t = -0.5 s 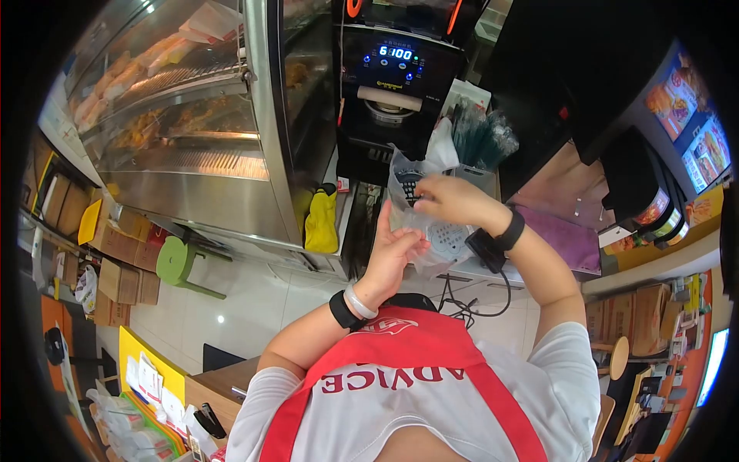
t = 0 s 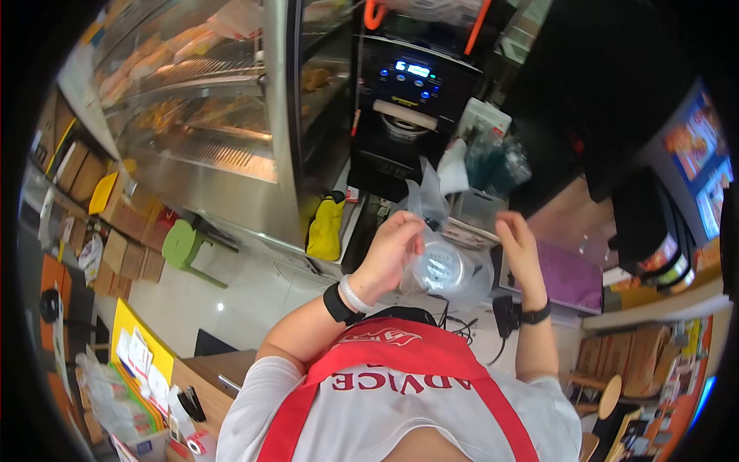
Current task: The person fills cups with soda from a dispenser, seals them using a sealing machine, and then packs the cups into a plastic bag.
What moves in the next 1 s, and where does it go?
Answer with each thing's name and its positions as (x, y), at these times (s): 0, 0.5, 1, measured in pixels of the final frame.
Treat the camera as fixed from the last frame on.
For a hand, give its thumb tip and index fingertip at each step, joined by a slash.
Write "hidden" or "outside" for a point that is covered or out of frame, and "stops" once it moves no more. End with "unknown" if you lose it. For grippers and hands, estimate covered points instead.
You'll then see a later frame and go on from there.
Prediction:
clear plastic bag with sealed drink cups: (440, 256) (263, 296) (131, 344)
left hand: (419, 223)/(418, 222) (225, 262)/(230, 268) (116, 331)/(120, 331)
right hand: (498, 223)/(499, 216) (343, 277)/(341, 273) (174, 329)/(171, 316)

